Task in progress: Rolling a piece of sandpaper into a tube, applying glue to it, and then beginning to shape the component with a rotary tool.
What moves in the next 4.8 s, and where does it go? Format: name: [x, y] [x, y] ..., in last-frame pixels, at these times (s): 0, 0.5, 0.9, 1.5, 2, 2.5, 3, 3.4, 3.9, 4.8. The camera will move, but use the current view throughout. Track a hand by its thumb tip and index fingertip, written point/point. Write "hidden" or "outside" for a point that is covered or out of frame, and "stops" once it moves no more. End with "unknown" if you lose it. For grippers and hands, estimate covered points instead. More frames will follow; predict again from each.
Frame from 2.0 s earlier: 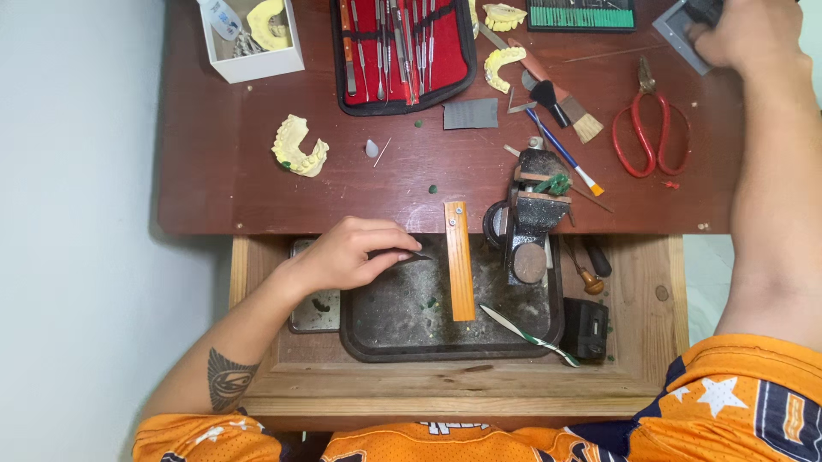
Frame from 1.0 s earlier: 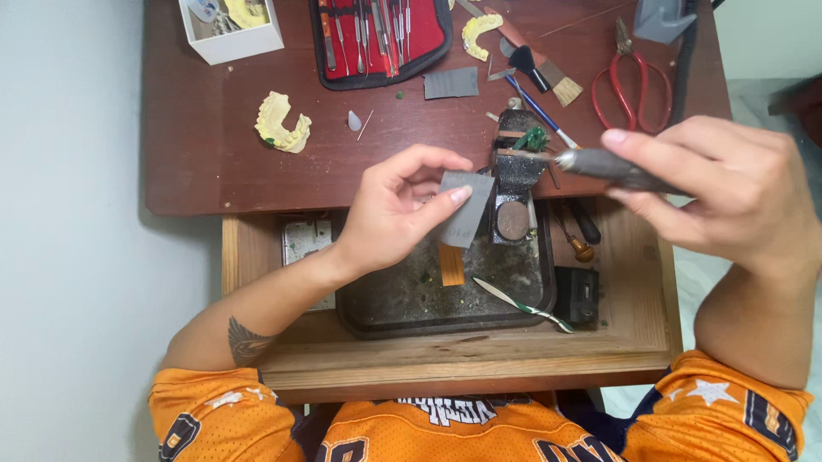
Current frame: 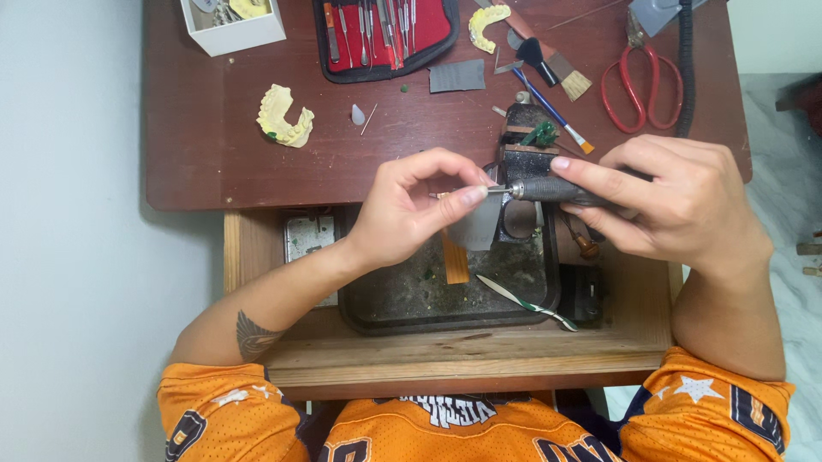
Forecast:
gray sandpaper piece: [478, 221] [465, 203] [466, 219] [481, 221] [501, 214] [494, 205] [490, 206] [483, 209] [496, 214] [481, 215]
black rotary tool: [574, 191] [643, 120] [604, 44] [581, 47] [601, 59] stops
left hand: [479, 195]/[481, 186] [463, 187]/[466, 169] [467, 199]/[472, 185] [482, 194]/[481, 184] [493, 192]/[504, 197] [495, 203]/[495, 183] [483, 214]/[494, 195] [475, 209]/[478, 196] [495, 219]/[504, 198] [477, 194]/[482, 187]
right hand: [576, 195]/[559, 163] [613, 136]/[649, 78] [591, 57]/[606, 33] [586, 42]/[599, 17] [513, 202]/[514, 190] [511, 199]/[514, 183] [509, 203]/[506, 195] [492, 207]/[497, 195] [504, 212]/[514, 203] [496, 202]/[504, 185]

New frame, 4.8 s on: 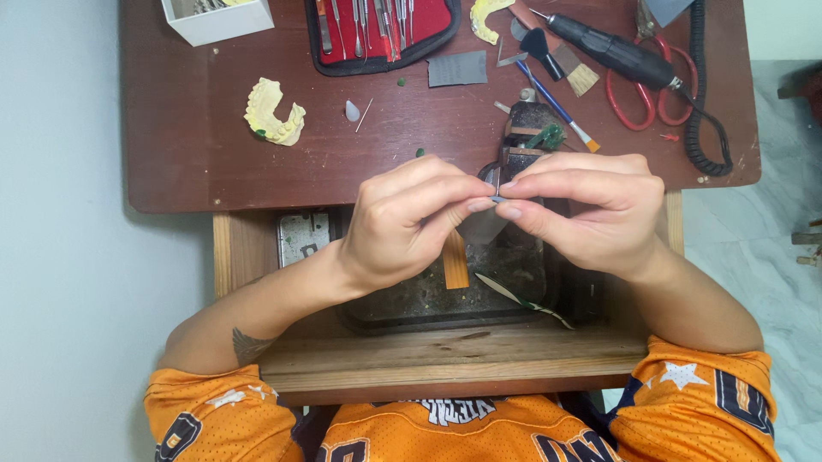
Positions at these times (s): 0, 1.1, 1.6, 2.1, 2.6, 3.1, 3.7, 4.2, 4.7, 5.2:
gray sandpaper piece: [485, 222] [507, 203] [494, 187] [499, 224] [499, 229] [494, 225] [494, 224] [503, 216] [491, 210] [489, 213]
left hand: [482, 201]/[487, 193] [498, 223]/[504, 167] [478, 182]/[473, 165] [486, 202]/[493, 203] [489, 200]/[491, 189] [478, 193]/[484, 187] [483, 201]/[489, 197] [489, 211]/[484, 205] [474, 206]/[471, 184] [471, 204]/[477, 197]
right hand: [501, 207]/[509, 190] [530, 171]/[538, 158] [529, 173]/[538, 156] [506, 208]/[512, 195] [502, 206]/[513, 198] [496, 205]/[506, 194] [497, 210]/[506, 194] [487, 235]/[497, 198] [484, 223]/[496, 196] [480, 220]/[489, 200]

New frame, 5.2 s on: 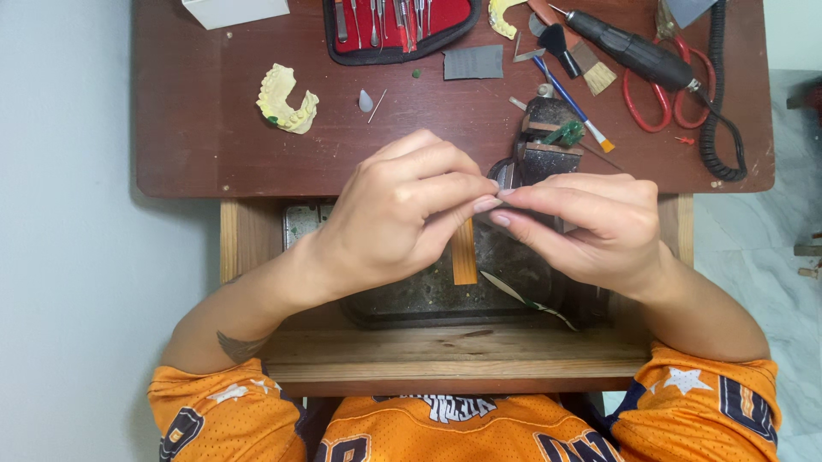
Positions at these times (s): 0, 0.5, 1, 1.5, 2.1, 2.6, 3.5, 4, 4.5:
gray sandpaper piece: [505, 208] [495, 206] [492, 224] [493, 216] [494, 232] [490, 236] [502, 220] stops
left hand: [489, 197]/[494, 191] [493, 206]/[483, 210] [497, 209]/[493, 208] [495, 191]/[505, 176] [501, 203]/[509, 190] [511, 209]/[513, 200] [508, 202]/[514, 181] [504, 197]/[507, 187] [505, 196]/[511, 183]
right hand: [495, 215]/[504, 195] [493, 224]/[493, 208] [518, 207]/[524, 172] [517, 187]/[524, 178] [527, 192]/[524, 187] [515, 211]/[521, 198] [524, 195]/[526, 181] [512, 200]/[520, 179] [518, 196]/[525, 184]

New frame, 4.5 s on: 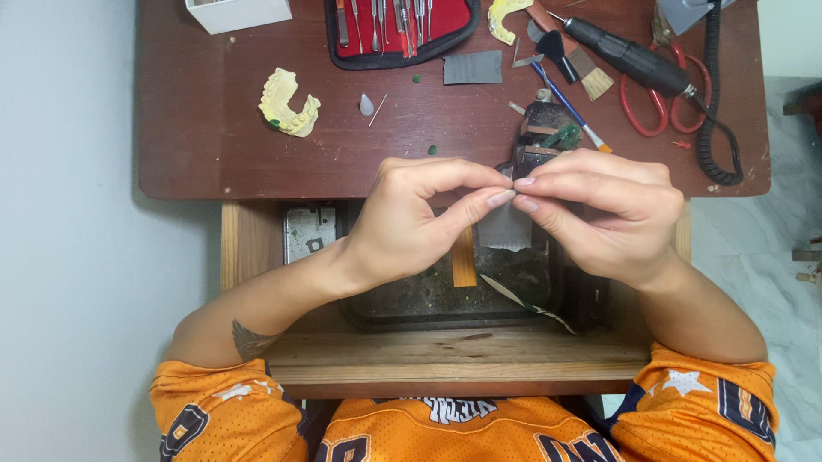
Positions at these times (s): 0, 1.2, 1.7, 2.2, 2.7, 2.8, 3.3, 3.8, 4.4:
gray sandpaper piece: [505, 223] [501, 226] [501, 223] [503, 228] [502, 222] [500, 222] [494, 234] [496, 243] [492, 242]

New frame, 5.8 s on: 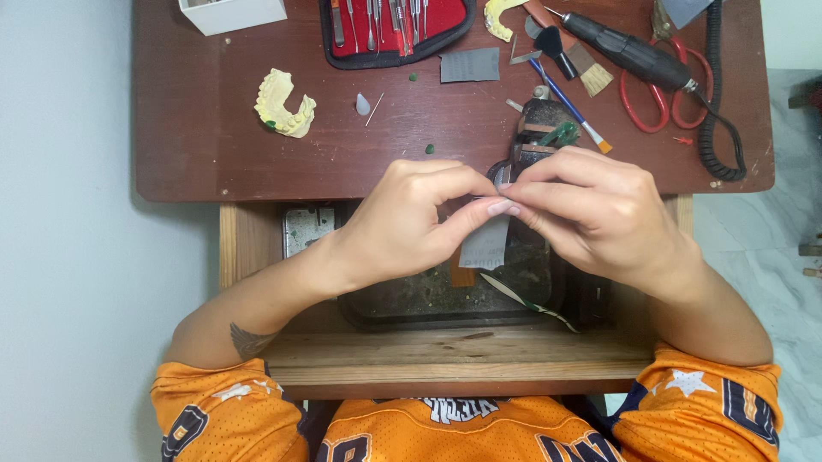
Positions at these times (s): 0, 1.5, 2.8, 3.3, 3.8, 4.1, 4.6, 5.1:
gray sandpaper piece: [485, 240] [481, 216] [482, 216] [480, 211] [484, 207] [486, 209] [481, 229] [487, 232]
left hand: [502, 207]/[505, 201] [495, 204]/[498, 149] [485, 204]/[509, 165] [484, 200]/[505, 157] [492, 211]/[516, 175] [490, 213]/[517, 181] [498, 238]/[524, 207] [503, 200]/[503, 189]
right hand: [508, 207]/[507, 191] [516, 195]/[518, 197] [521, 205]/[509, 196] [521, 211]/[512, 199] [509, 221]/[516, 213] [508, 226]/[518, 216] [503, 244]/[517, 231] [516, 213]/[520, 200]

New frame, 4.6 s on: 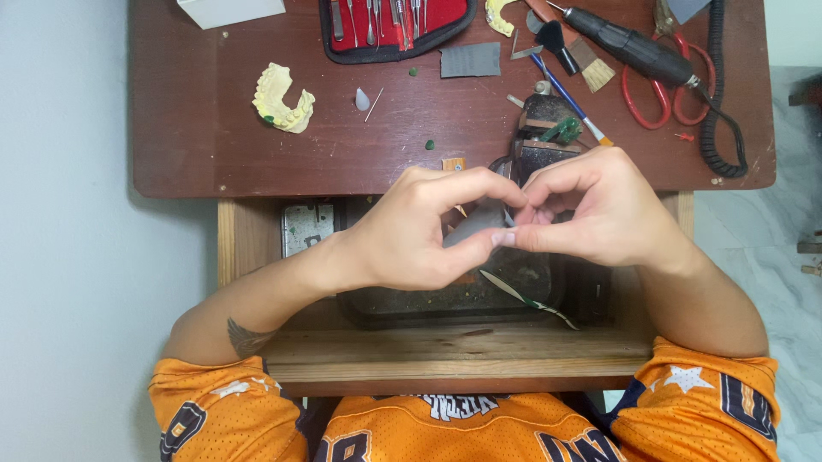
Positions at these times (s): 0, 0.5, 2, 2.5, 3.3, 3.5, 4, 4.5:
gray sandpaper piece: [480, 226] [487, 229] [496, 214] stops
left hand: [498, 234]/[524, 203] [503, 196]/[503, 185] [496, 190]/[500, 177] [502, 199]/[506, 175] [500, 196]/[504, 174] [500, 195]/[507, 183] stops
right hand: [503, 241]/[517, 228] [516, 210]/[520, 196] [508, 188]/[513, 176] [519, 189]/[525, 177] [509, 203]/[520, 190] [509, 205]/[519, 196] [510, 199]/[520, 184] [515, 193]/[521, 180]

